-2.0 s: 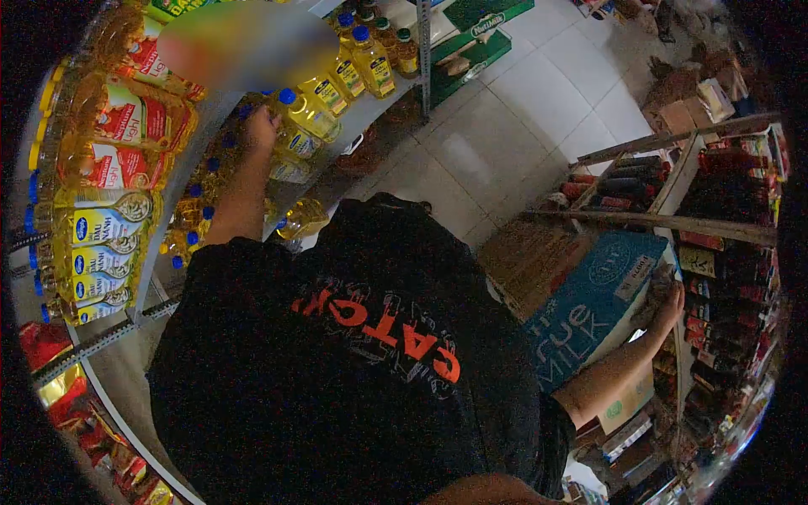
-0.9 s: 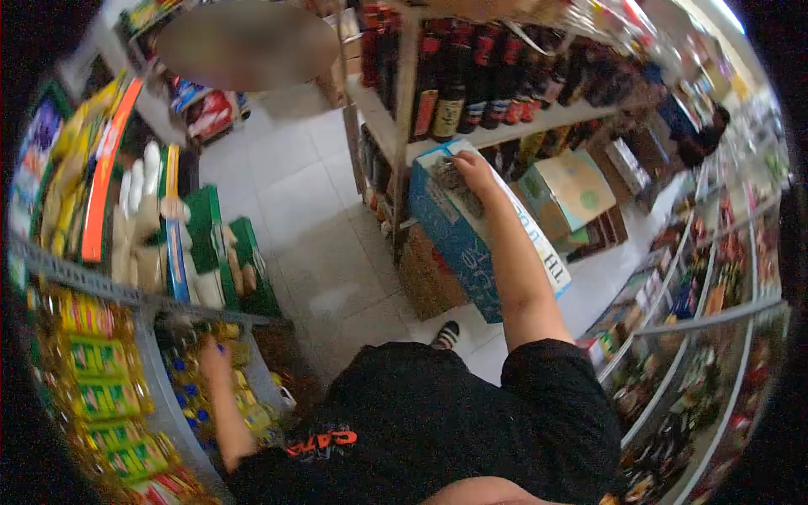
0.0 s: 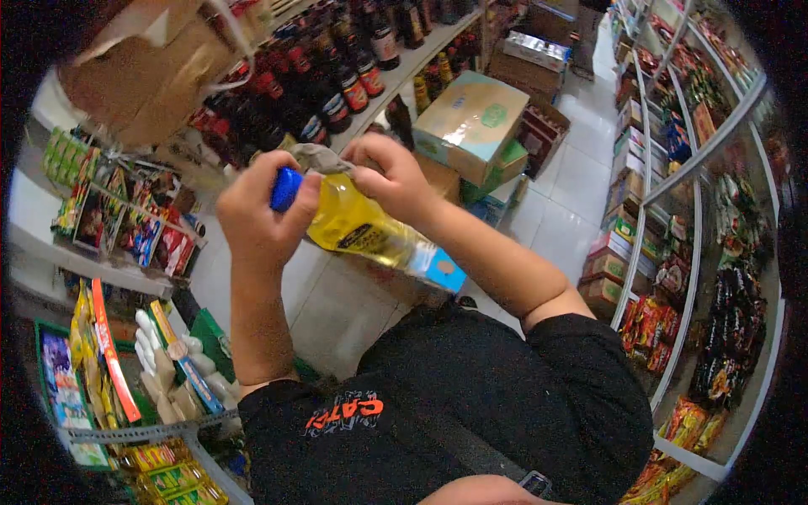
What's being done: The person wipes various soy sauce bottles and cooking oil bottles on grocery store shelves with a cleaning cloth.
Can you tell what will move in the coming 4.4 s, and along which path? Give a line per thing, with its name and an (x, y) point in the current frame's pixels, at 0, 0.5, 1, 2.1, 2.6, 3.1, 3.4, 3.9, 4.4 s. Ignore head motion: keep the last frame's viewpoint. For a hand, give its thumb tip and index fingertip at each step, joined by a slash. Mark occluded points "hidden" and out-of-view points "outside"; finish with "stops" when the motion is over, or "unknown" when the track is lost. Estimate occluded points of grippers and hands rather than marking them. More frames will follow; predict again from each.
large yellow cooking oil bottle with blue cap: (353, 225) (362, 217) (360, 201) (368, 174) (369, 186) (359, 211) (363, 212) (362, 217) (360, 198)
gray cleaning cloth: (321, 159) (361, 146) (350, 122) (400, 160) (382, 140) (351, 164) (347, 170) (338, 155) (350, 116)
left hand: (301, 172)/(280, 164) (359, 157)/(344, 138) (342, 148)/(322, 130) (320, 130)/(336, 107) (351, 143)/(320, 125) (333, 212)/(296, 194) (341, 218)/(302, 156) (341, 242)/(348, 152) (333, 192)/(308, 129)
right hand: (356, 179)/(356, 167) (391, 163)/(368, 154) (377, 162)/(363, 153) (376, 193)/(366, 175) (389, 142)/(378, 144) (371, 163)/(362, 166) (353, 165)/(350, 173) (336, 160)/(328, 151) (298, 196)/(273, 165)

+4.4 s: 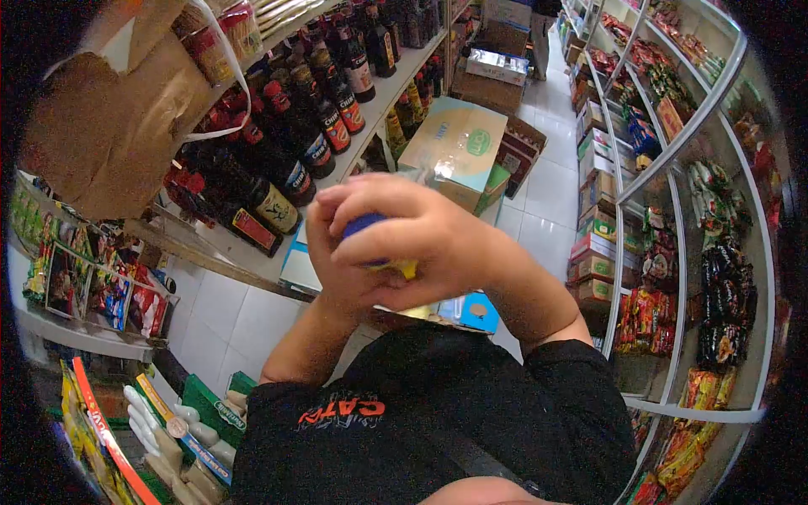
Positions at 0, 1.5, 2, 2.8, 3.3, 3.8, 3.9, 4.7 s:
large yellow cooking oil bottle with blue cap: (398, 265) (419, 238) (380, 215) (352, 216) (362, 196) (356, 293) (350, 256) (354, 214)
left hand: (408, 281)/(344, 195) (349, 181)/(345, 147) (367, 233)/(380, 228) (330, 214)/(361, 200) (340, 209)/(366, 205) (344, 215)/(365, 210) (351, 213)/(369, 209) (290, 220)/(301, 189)
right hand: (372, 296)/(341, 264) (360, 125)/(366, 99) (353, 143)/(360, 103) (359, 182)/(383, 130) (371, 165)/(398, 114) (395, 333)/(331, 267) (383, 272)/(351, 188) (394, 191)/(417, 131)

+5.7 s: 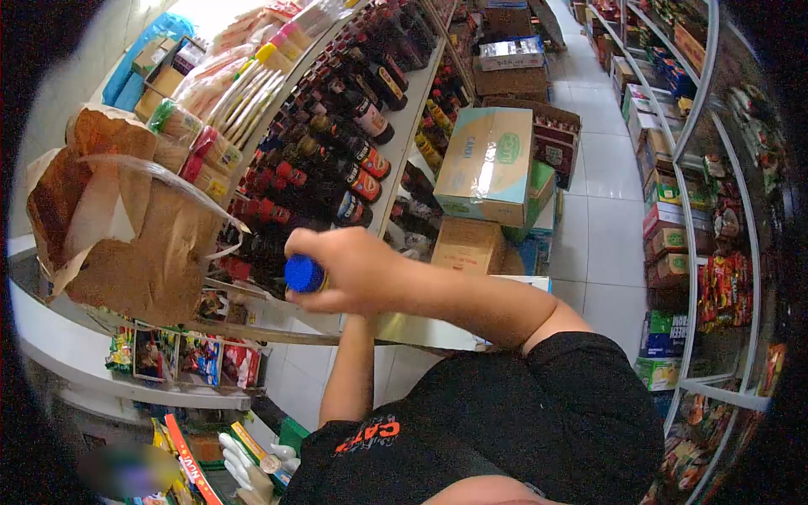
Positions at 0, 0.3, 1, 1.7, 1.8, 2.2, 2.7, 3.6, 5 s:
large yellow cooking oil bottle with blue cap: (331, 285) (350, 297) (339, 289) (321, 277) (317, 278) (297, 273) (295, 285) (300, 289) outside
gray cleaning cloth: hidden hidden hidden hidden hidden (350, 236) (305, 246) (414, 259) (391, 254)
left hand: (317, 258)/(349, 227) (246, 291)/(277, 229) (267, 336)/(293, 277) (230, 283)/(234, 273) (236, 287)/(235, 273) (249, 261)/(243, 253) (302, 275)/(271, 268) (304, 288)/(271, 280) outside
right hand: (298, 299)/(299, 258) (300, 320)/(287, 283) (299, 329)/(299, 267) (334, 248)/(344, 251) (320, 256)/(329, 256) (347, 236)/(348, 236) (314, 242)/(312, 245) (369, 252)/(374, 250) (378, 247)/(377, 245)

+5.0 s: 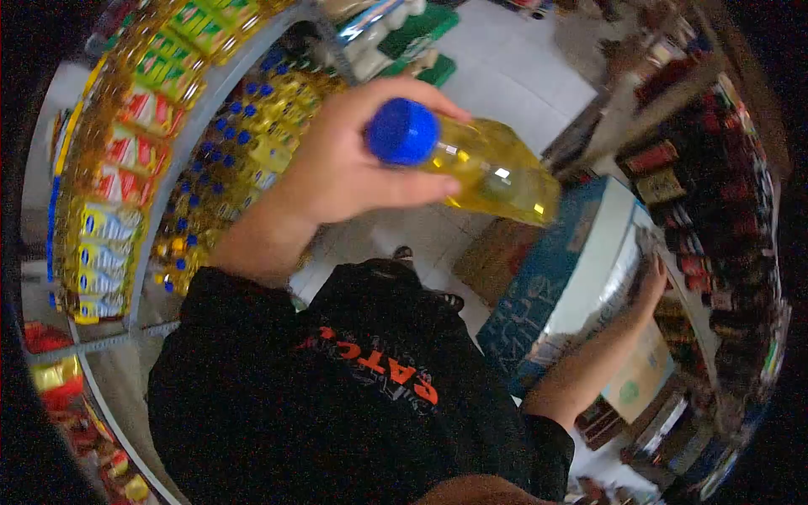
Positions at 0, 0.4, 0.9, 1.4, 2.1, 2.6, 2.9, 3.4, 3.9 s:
large yellow cooking oil bottle with blue cap: (480, 167) (292, 135) (289, 124) (289, 130) (272, 123) (272, 123) (272, 123) (272, 123) hidden
gray cleaning cloth: (638, 259) (646, 258) hidden hidden hidden hidden hidden (611, 179) (635, 334)
small yellow oil bottle with green cap: hidden (339, 87) (339, 87) (339, 87) (342, 86) (340, 98) (360, 130) (598, 236) (648, 316)
left hand: (449, 184)/(452, 118) (299, 135)/(287, 122) (290, 113)/(279, 108) (284, 116)/(272, 107) (335, 83)/(332, 65) (333, 95)/(337, 88) (350, 108)/(353, 97) (565, 193)/(592, 159) (664, 325)/(685, 326)

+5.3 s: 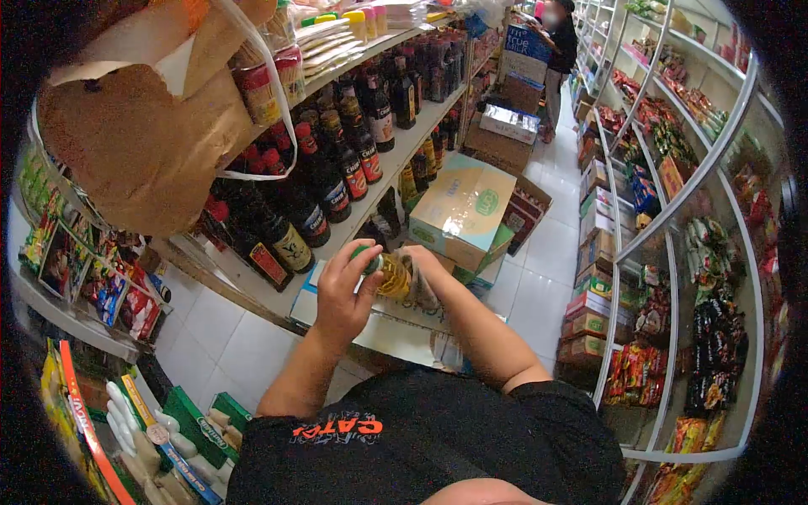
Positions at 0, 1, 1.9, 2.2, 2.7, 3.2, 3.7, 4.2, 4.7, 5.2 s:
gray cleaning cloth: (418, 280) (420, 290) (410, 303) (397, 298) (437, 193) (455, 192) (480, 181) (483, 185) (443, 197) (459, 199)
small yellow oil bottle with green cap: (389, 274) (394, 279) (384, 283) (368, 253) (438, 150) (439, 213) (448, 217) (446, 216) (425, 192) (420, 175)
left hand: (378, 271)/(376, 249) (395, 266)/(374, 238) (403, 283)/(365, 242) (357, 244)/(346, 234) (417, 170)/(444, 175) (446, 221)/(440, 218) (435, 213)/(449, 227) (444, 217)/(449, 218) (429, 199)/(427, 198) (427, 183)/(421, 181)
right hand: (398, 253)/(388, 258) (396, 254)/(383, 254) (393, 246)/(381, 243) (384, 281)/(381, 250) (437, 176)/(459, 159) (459, 188)/(465, 185) (480, 182)/(472, 174) (480, 181)/(479, 180) (442, 193)/(444, 198) (448, 193)/(450, 194)

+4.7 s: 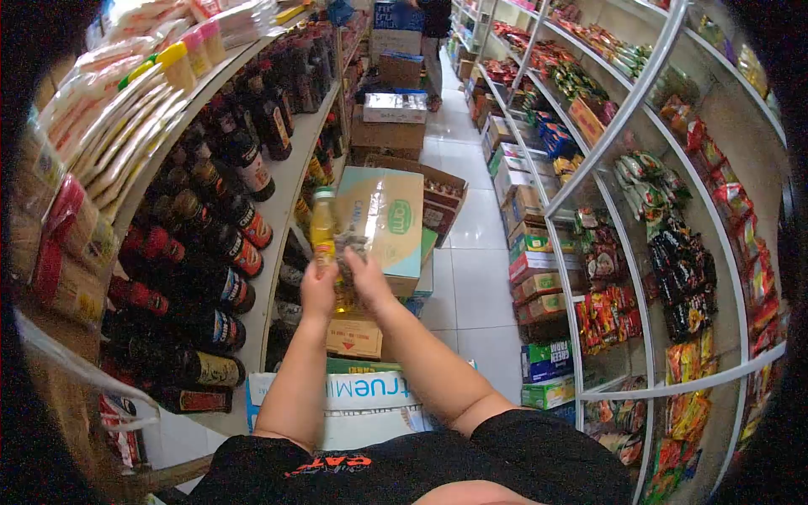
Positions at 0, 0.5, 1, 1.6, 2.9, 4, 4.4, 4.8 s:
gray cleaning cloth: (351, 249) (371, 246) (328, 267) (361, 240) (366, 237) (391, 237) (384, 237) (416, 226)
small yellow oil bottle with green cap: (328, 249) (314, 228) (315, 244) (333, 238) (338, 245) (369, 240) (370, 238) (388, 272)
left hand: (336, 260)/(333, 256) (326, 241)/(318, 235) (300, 244)/(324, 238) (330, 244)/(346, 242) (347, 244)/(345, 240) (379, 263)/(364, 237) (370, 258)/(363, 237) (377, 281)/(397, 272)
right hand: (348, 247)/(353, 246) (356, 246)/(358, 241) (327, 272)/(329, 242) (354, 251)/(365, 232) (362, 239)/(362, 227) (397, 223)/(384, 222) (393, 226)/(388, 221) (434, 210)/(417, 202)

